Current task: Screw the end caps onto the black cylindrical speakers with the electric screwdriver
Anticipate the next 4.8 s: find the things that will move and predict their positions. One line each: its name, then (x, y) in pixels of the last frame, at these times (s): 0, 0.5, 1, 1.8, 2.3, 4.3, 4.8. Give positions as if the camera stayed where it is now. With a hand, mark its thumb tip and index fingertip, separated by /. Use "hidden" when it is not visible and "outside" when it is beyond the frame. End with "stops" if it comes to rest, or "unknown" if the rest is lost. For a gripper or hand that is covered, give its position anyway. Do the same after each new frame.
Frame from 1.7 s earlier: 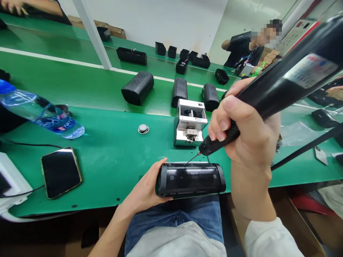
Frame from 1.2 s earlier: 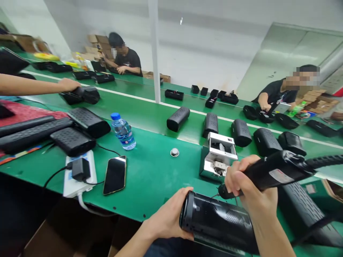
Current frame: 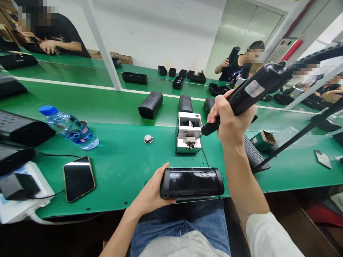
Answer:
black electric screwdriver: (248, 96) (221, 99) (199, 115) (178, 134) (182, 133) outside (246, 176)
black cylindrical speaker: (192, 183) (191, 182) (191, 183) (182, 179) (178, 178) (187, 180) hidden
left hand: (171, 199)/(169, 163) (174, 198)/(169, 161) (177, 201)/(169, 161) (178, 211)/(174, 163) (177, 207)/(173, 163) (172, 193)/(166, 162) unknown
right hand: (211, 94)/(216, 105) (199, 100)/(205, 109) (175, 107)/(187, 114) (153, 140)/(165, 138) (153, 140)/(165, 140) (286, 178)/(300, 177) (218, 180)/(227, 174)

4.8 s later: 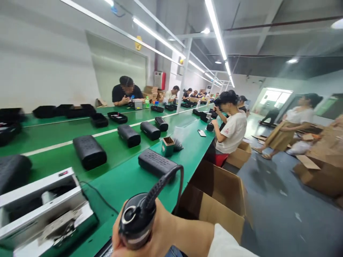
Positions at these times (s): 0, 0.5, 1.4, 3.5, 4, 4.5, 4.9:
black electric screwdriver: (137, 221) (138, 216) (10, 178) hidden hidden (90, 159) outside
right hand: outside/(111, 248) outside outside unknown

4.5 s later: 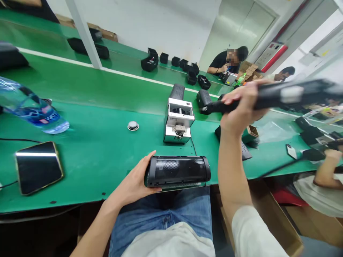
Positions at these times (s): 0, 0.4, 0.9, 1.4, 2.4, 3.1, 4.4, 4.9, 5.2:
black electric screwdriver: (263, 98) (249, 81) (219, 83) (290, 175) hidden (263, 114) (164, 205) (212, 136) (228, 113)
left hand: (158, 186)/(156, 152) (158, 186)/(156, 152) (159, 186)/(157, 152) (160, 185)/(156, 151) (161, 189)/(158, 154) (159, 188)/(157, 153) (163, 191)/(158, 152) (167, 196)/(156, 151) (166, 197)/(156, 151)
right hand: (269, 83)/(279, 85) (225, 72)/(228, 86) (197, 75)/(202, 89) (317, 143)/(323, 142) unknown

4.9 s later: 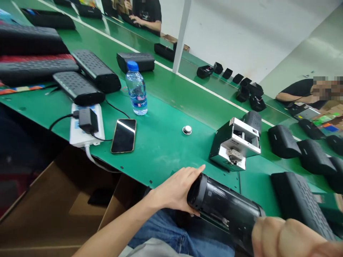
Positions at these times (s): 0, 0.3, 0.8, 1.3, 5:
black cylindrical speaker: (225, 208) (220, 204) (218, 200) (217, 200) (211, 93)
left hand: (200, 220)/(207, 165) (198, 220)/(206, 165) (192, 205)/(205, 165) (193, 205)/(204, 165) (215, 107)/(201, 92)

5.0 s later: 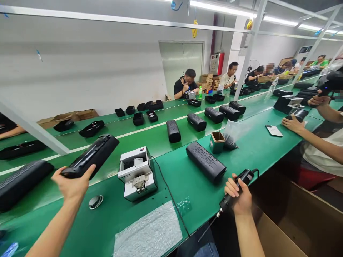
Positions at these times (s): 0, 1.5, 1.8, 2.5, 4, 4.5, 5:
black electric screwdriver: (236, 190) hidden (231, 186) (185, 205) (147, 183) (112, 146) (107, 142)
black cylindrical speaker: (91, 157) (122, 149) stops
black cylindrical speaker: (197, 121) hidden (205, 110) (145, 242) (139, 248) (146, 242) (147, 240)

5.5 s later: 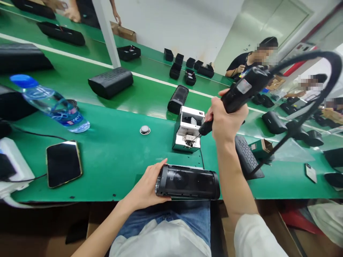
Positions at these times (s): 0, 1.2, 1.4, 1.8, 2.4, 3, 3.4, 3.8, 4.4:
black electric screwdriver: (237, 96) (219, 137) (216, 136) (189, 136) (186, 132) (242, 102) (238, 103) (244, 97) (247, 103)
left hand: (168, 196)/(167, 159) (171, 200)/(166, 158) (171, 201)/(167, 158) (172, 202)/(170, 163) (166, 195)/(167, 163) (167, 196)/(167, 161) stops
right hand: (212, 98)/(218, 97) (208, 126)/(222, 117) (198, 126)/(211, 118) (158, 142)/(167, 140) (149, 149)/(168, 138) (213, 98)/(219, 105) (212, 102)/(219, 107) (217, 88)/(222, 102) (218, 95)/(226, 104)

